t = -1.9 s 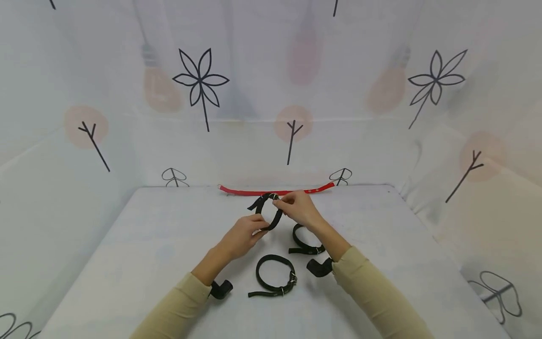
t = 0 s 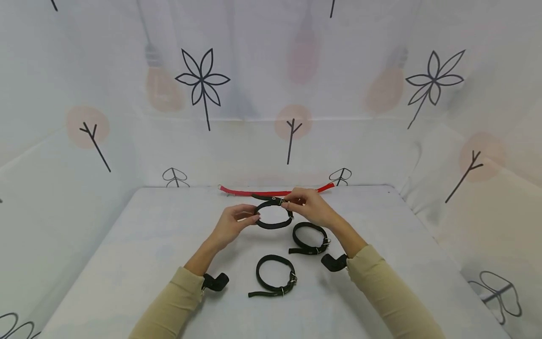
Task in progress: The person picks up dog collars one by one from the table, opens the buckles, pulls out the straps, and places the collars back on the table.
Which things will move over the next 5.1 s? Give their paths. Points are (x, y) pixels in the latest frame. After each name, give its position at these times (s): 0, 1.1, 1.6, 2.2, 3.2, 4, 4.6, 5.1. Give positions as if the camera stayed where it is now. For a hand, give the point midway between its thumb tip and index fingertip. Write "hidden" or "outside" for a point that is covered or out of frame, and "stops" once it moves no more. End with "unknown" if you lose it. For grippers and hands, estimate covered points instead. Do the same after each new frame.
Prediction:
black dog collar: (274, 213) (269, 220) (263, 216) (263, 217) (262, 213) (265, 212) (265, 213) (264, 218)
left hand: (267, 215) (284, 211) (278, 207) (277, 208) (272, 203) (278, 205) (279, 208) (282, 213)
right hand: (289, 206) (285, 214) (286, 207) (290, 204) (298, 190) (294, 189) (285, 200) (284, 203)

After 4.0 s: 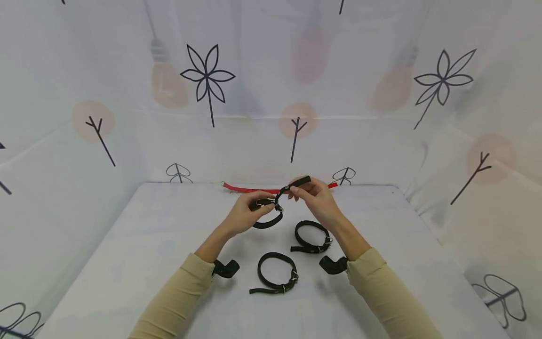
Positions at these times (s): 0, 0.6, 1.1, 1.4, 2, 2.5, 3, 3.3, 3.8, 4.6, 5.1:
left hand: (281, 204) (283, 207) (285, 212) (283, 210) (282, 200) (289, 211) (278, 203) (279, 203) (274, 201) (277, 200) (272, 196)
right hand: (298, 188) (288, 200) (287, 202) (291, 198) (290, 195) (288, 194) (287, 208) (286, 209) (296, 212) (295, 209) (294, 207)

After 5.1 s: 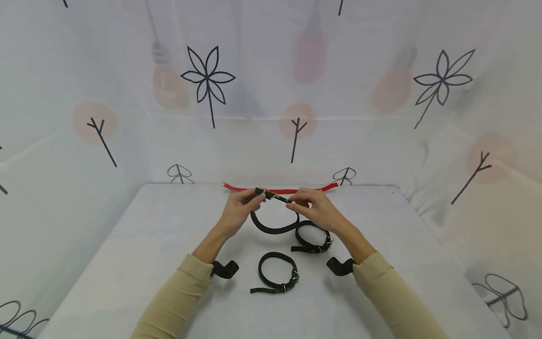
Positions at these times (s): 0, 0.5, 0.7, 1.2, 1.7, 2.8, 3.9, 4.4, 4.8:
black dog collar: (274, 213) (276, 218) (278, 221) (279, 224) (275, 223) (284, 204) (284, 198) stops
left hand: (273, 197) (274, 198) (276, 200) (281, 211) (268, 196) (234, 192) (232, 193) (235, 194) (231, 195)
right hand: (294, 207) (293, 208) (293, 209) (292, 212) (304, 204) (343, 184) (336, 194) (335, 195) (340, 198)

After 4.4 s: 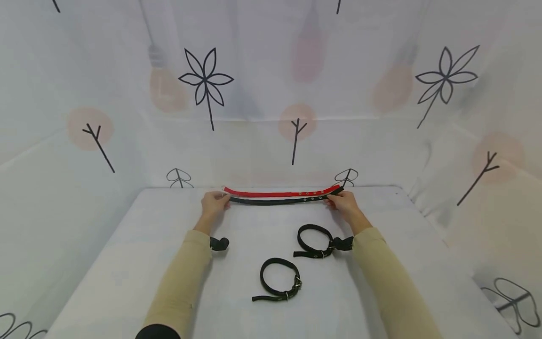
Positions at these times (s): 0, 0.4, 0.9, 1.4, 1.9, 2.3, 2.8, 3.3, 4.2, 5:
black dog collar: (315, 241) (315, 241) (315, 241) (315, 241) (315, 241) (315, 240) (314, 241) (307, 226) (298, 217) (299, 216)
left hand: (235, 197) (231, 198) (233, 200) (265, 213) (298, 228) (309, 229) (308, 233) (301, 223) (294, 226) (307, 228)
right hand: (337, 196) (342, 200) (349, 202) (344, 218) (339, 235) (338, 238) (337, 238) (330, 220) (319, 218) (314, 210)

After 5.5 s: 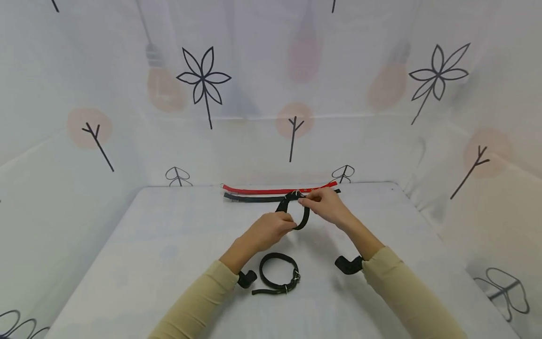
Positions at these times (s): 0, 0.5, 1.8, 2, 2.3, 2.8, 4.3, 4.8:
black dog collar: (294, 210) (293, 200) (284, 207) (280, 211) (277, 213) (280, 219) (276, 213) (274, 215)
left hand: (302, 231) (292, 214) (289, 203) (289, 204) (287, 204) (294, 211) (289, 204) (286, 204)
right hand: (309, 204) (313, 200) (305, 209) (302, 215) (302, 210) (297, 210) (303, 196) (303, 192)

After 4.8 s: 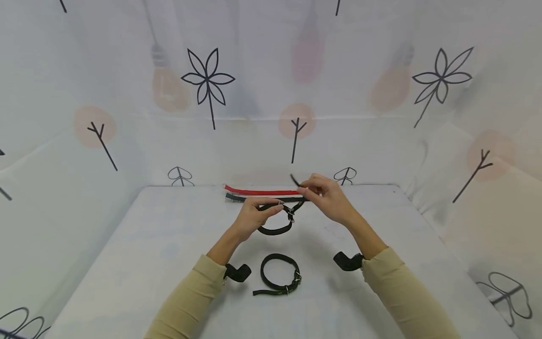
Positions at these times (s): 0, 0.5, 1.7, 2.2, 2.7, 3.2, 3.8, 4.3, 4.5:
right hand: (305, 194) (312, 188) (296, 201) (296, 202) (294, 202) (299, 196) (295, 197) stops

